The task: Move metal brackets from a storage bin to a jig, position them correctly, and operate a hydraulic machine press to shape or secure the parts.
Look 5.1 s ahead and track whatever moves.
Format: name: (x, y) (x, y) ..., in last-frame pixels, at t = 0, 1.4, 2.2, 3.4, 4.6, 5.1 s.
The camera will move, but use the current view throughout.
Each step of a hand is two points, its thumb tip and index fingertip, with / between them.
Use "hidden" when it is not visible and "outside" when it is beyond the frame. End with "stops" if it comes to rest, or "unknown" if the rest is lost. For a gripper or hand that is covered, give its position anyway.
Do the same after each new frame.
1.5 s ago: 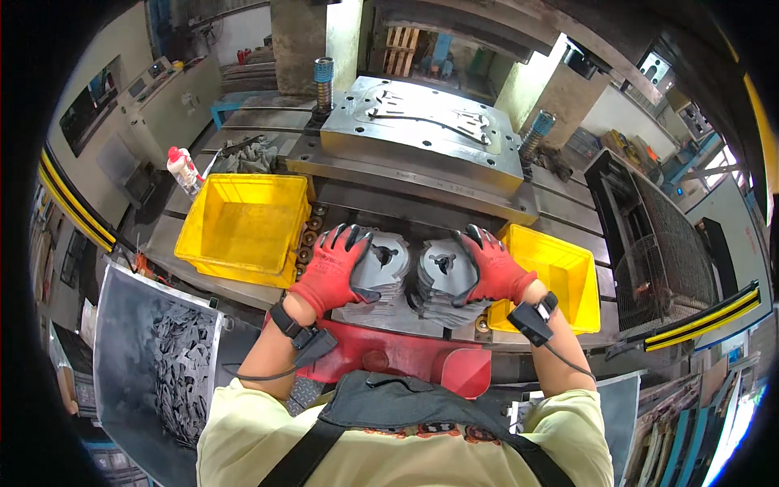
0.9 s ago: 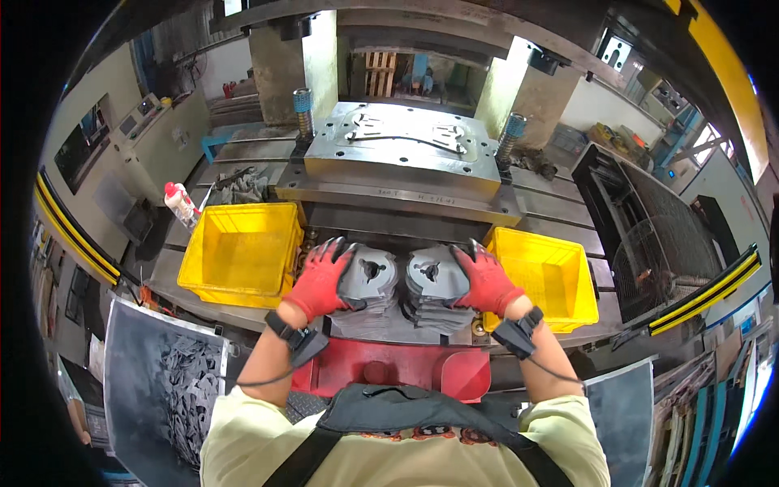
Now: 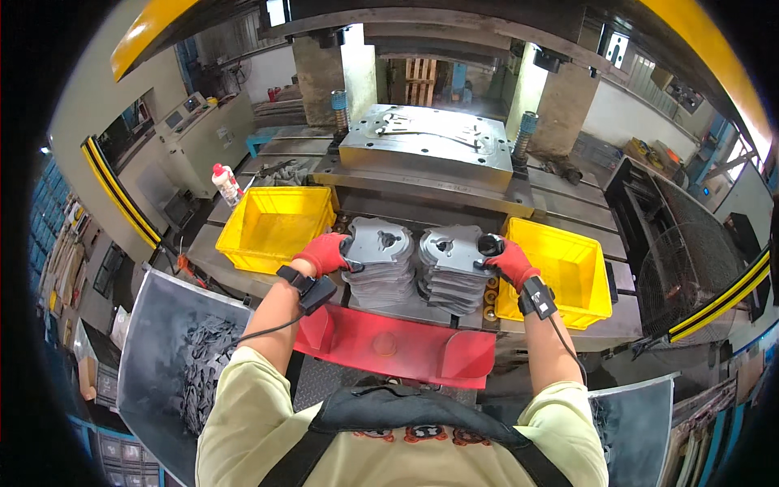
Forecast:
grey metal bracket plate: (377, 243) (398, 119) (403, 125) stops
grey metal bracket plate: (454, 251) (464, 229) (439, 122) (454, 132) stops
left hand: (360, 266)/(356, 248) (386, 138)/(379, 122) (389, 147)/(387, 126) (308, 222)/(309, 208) (314, 224)/(316, 213) (312, 222)/(315, 213)
right hand: (485, 263)/(489, 240) (500, 261)/(496, 235) (462, 147)/(467, 129) (480, 157)/(488, 141) (478, 158)/(493, 144) (478, 158)/(490, 148)

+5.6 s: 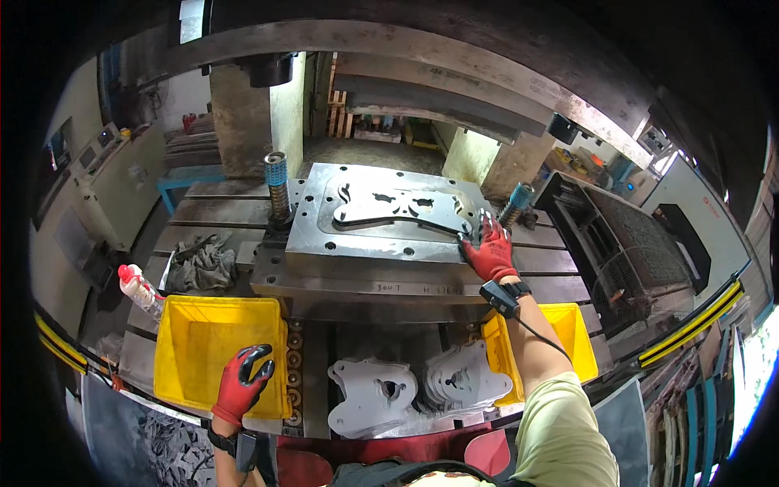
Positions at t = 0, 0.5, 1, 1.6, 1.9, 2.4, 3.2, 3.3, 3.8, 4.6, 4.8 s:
left hand: (275, 371)/(272, 355) (194, 410)/(186, 400) (280, 458)/(274, 453) (290, 455)/(283, 451) (291, 455)/(284, 451) (293, 454)/(286, 450) (273, 468)/(269, 462) (250, 462)/(247, 457) (314, 271)/(308, 255) (367, 195)/(354, 188) (342, 211)/(336, 202)
right hand: (466, 242)/(491, 214) (598, 339)/(613, 329) (478, 453)/(479, 436) (473, 465)/(472, 448) (472, 467)/(470, 450) (471, 471)/(468, 453) (538, 426)/(541, 422) (568, 396)/(565, 400) (552, 225)/(538, 220) (459, 231)/(466, 214) (462, 231)/(468, 214)

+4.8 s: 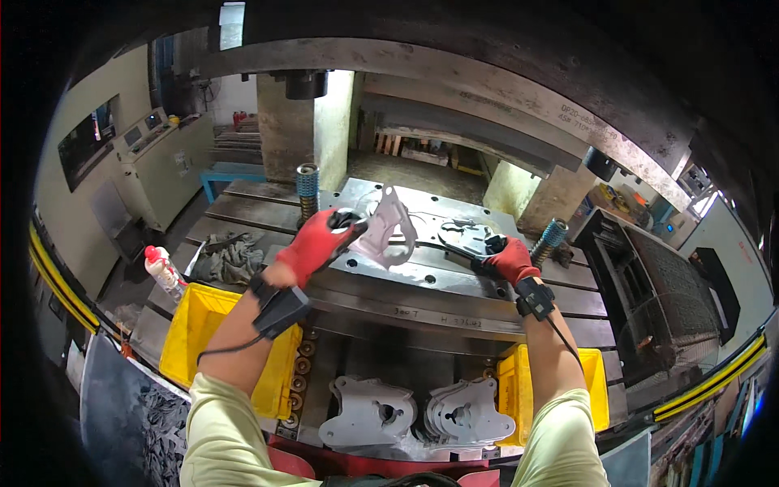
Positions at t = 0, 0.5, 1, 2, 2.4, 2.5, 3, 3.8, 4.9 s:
grey metal bracket plate: (387, 229) (240, 362) (258, 366) (265, 376) stops
grey metal bracket plate: (465, 237) (478, 229) (535, 300) (543, 401) (535, 412) (531, 419) hidden hidden hidden
grey metal bracket plate: (371, 413) (371, 413) (371, 413) (371, 413) (371, 413) (371, 413) (371, 413) (369, 411) (354, 407)
grey metal bracket plate: (472, 413) (472, 413) (472, 413) (472, 413) (472, 413) (472, 413) (472, 413) (477, 408) (491, 423)
left hand: (363, 228)/(359, 219) (221, 357)/(228, 357) (244, 356)/(237, 346) (308, 367)/(297, 345) (307, 357)/(297, 338) (302, 356)/(292, 338) (311, 357)/(296, 340) (328, 423)/(325, 409) (328, 430)/(320, 391)
right hand: (489, 261)/(498, 244) (505, 239)/(508, 227) (584, 291)/(581, 278) (568, 399)/(569, 393) (559, 399)/(565, 393) (550, 399)/(558, 393) (520, 408)/(523, 396) (525, 407)/(525, 395) (535, 420)/(533, 408)

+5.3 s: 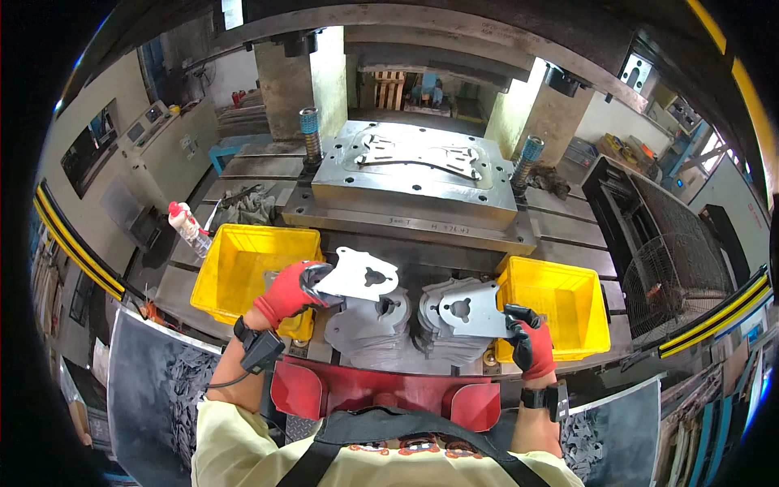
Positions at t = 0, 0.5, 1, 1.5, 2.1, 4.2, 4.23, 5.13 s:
grey metal bracket plate: (359, 275) (387, 151) (390, 147) (391, 149) (395, 147) (390, 152) stops
grey metal bracket plate: (472, 310) (470, 317) (469, 321) (474, 316) (475, 316) (452, 162) stops
left hand: (335, 305)/(337, 271) (363, 170)/(364, 148) (365, 166)/(366, 144) (366, 172)/(371, 147) (369, 169)/(375, 148) (302, 311)/(294, 298) stops
right hand: (519, 324)/(514, 312) (505, 326)/(509, 311) (499, 333)/(509, 310) (494, 348)/(508, 307) (496, 345)/(512, 310) (475, 181)/(481, 166) (475, 181)/(481, 165) (473, 181)/(498, 167)

